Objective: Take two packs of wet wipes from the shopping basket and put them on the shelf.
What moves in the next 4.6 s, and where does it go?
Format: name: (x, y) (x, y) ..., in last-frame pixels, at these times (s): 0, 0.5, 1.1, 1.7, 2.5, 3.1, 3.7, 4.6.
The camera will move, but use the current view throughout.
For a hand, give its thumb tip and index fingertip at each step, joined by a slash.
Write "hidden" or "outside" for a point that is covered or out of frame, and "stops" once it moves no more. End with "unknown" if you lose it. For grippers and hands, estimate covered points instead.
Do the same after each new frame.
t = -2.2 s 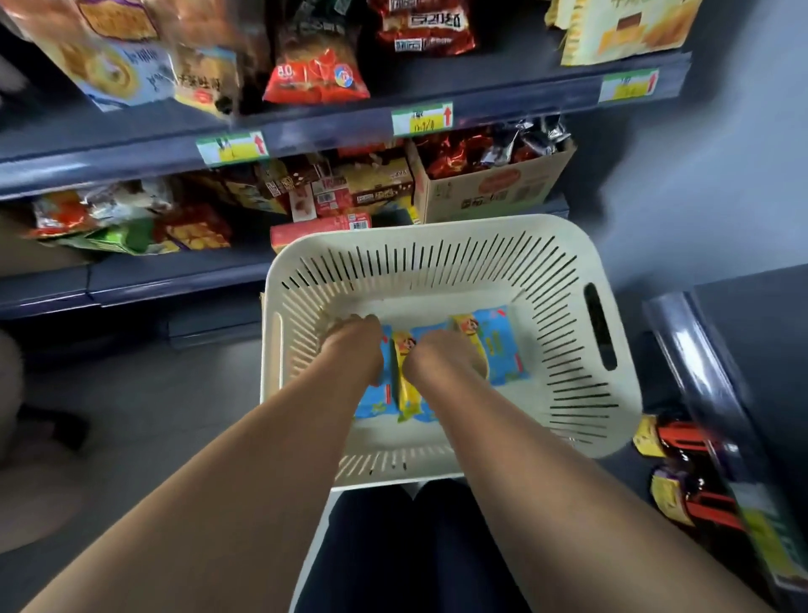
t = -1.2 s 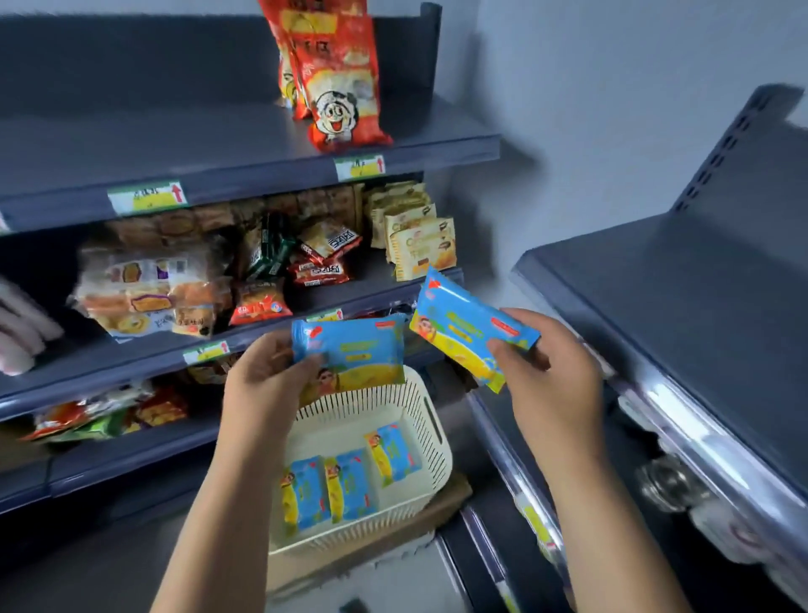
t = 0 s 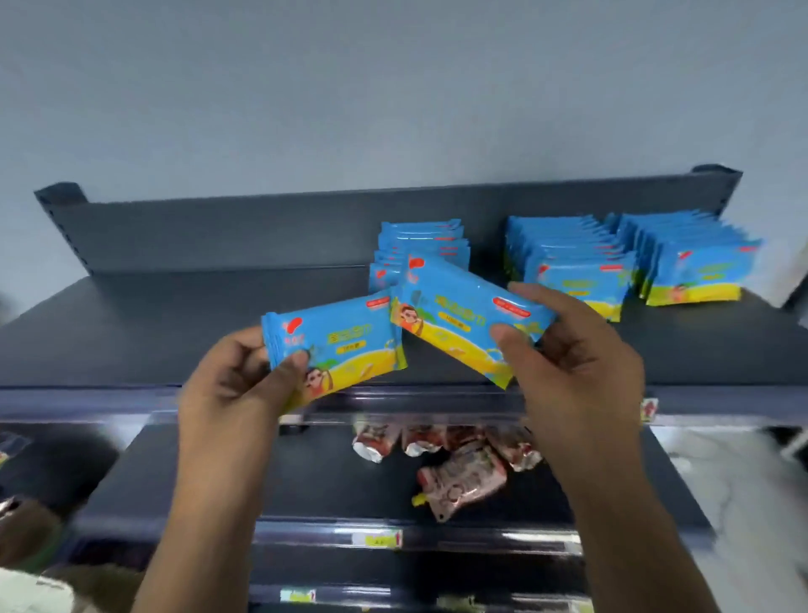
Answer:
blue and yellow wet wipes pack: (336, 348) (715, 290) (728, 277) (742, 250) (738, 248) (738, 248) hidden hidden
blue and yellow wet wipes pack: (467, 319) outside outside (732, 284) (724, 282) stops
left hand: (299, 358)/(294, 344) (663, 296)/(676, 282) (688, 273)/(690, 267) (697, 246)/(704, 257) (702, 280)/(686, 251) (750, 260)/(718, 203) (277, 419)/(218, 386) outside
right hand: (500, 333)/(513, 297) outside outside (762, 281)/(764, 252) (747, 292)/(765, 264) (782, 252)/(795, 221) (326, 379)/(319, 334) outside

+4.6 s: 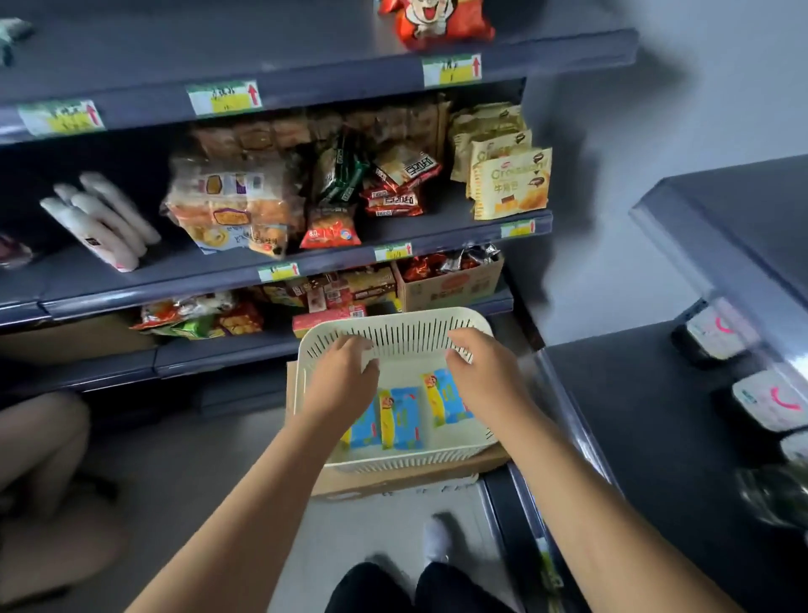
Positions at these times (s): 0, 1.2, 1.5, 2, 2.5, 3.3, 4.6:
blue and yellow wet wipes pack: (400, 418) (400, 378) (433, 338) outside hidden hidden hidden
blue and yellow wet wipes pack: (447, 396) (437, 346) (515, 317) hidden hidden hidden hidden
left hand: (372, 361)/(369, 344) (390, 367)/(389, 362) (405, 334)/(418, 317) (730, 493)/(782, 472) unknown
right hand: (451, 348)/(448, 337) (454, 352)/(455, 342) (539, 335)/(549, 311) unknown

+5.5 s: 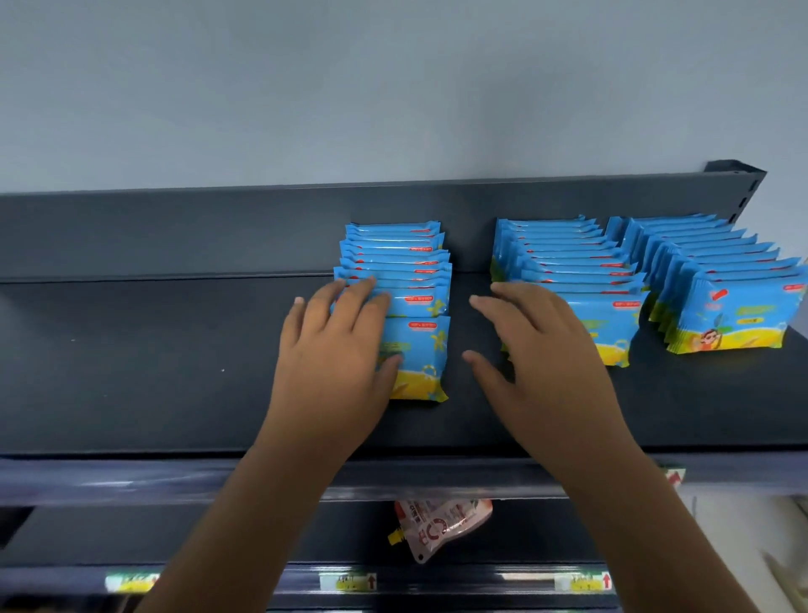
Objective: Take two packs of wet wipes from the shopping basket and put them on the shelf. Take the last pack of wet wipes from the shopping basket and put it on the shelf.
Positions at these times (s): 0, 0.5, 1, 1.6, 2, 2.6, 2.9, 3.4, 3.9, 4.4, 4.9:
blue and yellow wet wipes pack: (399, 358) (387, 349) (384, 331) (386, 333) (386, 334) (377, 333) stops
left hand: (392, 358)/(376, 302) (371, 351)/(334, 305) (358, 342)/(322, 285) (358, 340)/(316, 275) (358, 329)/(314, 278) outside outside outside outside outside outside
right hand: (473, 354)/(484, 301) (410, 368)/(435, 311) (412, 350)/(437, 293) (404, 349)/(457, 271) (407, 326)/(447, 270) outside outside outside outside outside outside

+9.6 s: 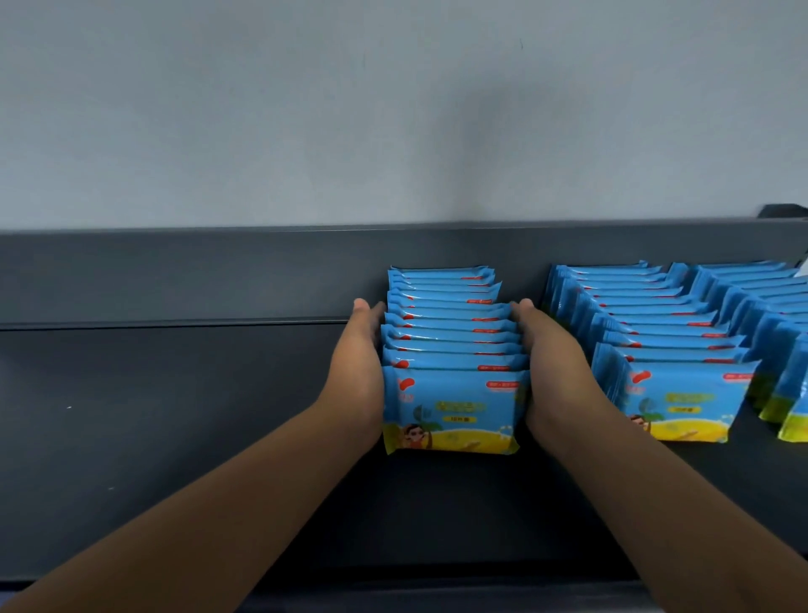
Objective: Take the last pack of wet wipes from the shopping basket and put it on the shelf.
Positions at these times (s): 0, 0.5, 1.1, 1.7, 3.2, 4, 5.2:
left hand: (364, 301)/(412, 308) (360, 269)/(410, 284) (368, 265)/(420, 293) (371, 267)/(416, 290) (407, 454)/(412, 409) (408, 397)/(356, 343) (612, 327)/(660, 344)
right hand: (517, 300)/(488, 322) (535, 264)/(505, 285) (513, 266)/(467, 293) (505, 268)/(468, 298) (490, 450)/(522, 402) (489, 414)/(543, 338) (742, 332)/(734, 346)

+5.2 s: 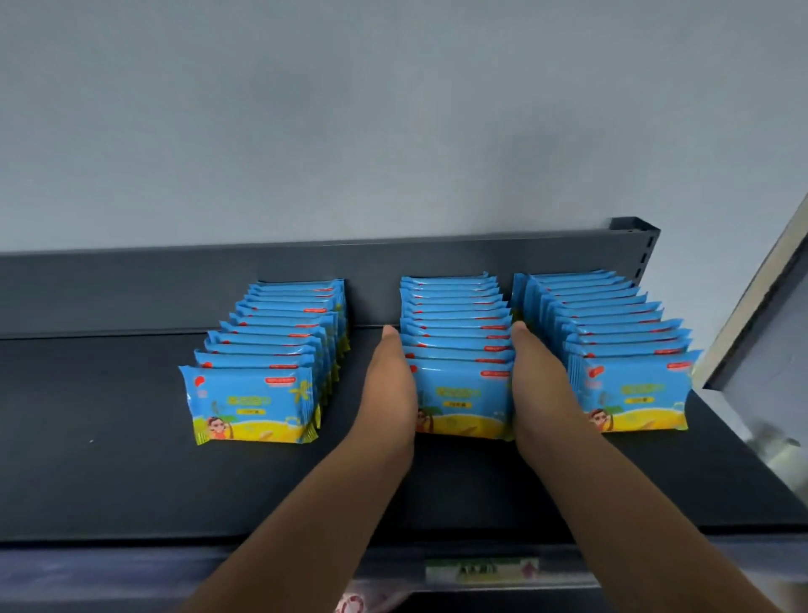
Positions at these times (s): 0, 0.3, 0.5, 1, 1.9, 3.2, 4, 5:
left hand: (395, 330)/(429, 345) (400, 335)/(435, 336) (389, 326)/(424, 329) (391, 306)/(438, 321) (393, 299)/(436, 314) (379, 283)/(416, 289) (526, 277)/(508, 242) (561, 325)/(565, 323)
right hand: (511, 333)/(489, 346) (513, 326)/(500, 341) (511, 311)/(499, 330) (507, 290)/(479, 308) (493, 282)/(459, 305) (496, 285)/(465, 295) (602, 254)/(620, 211) (682, 298)/(630, 314)

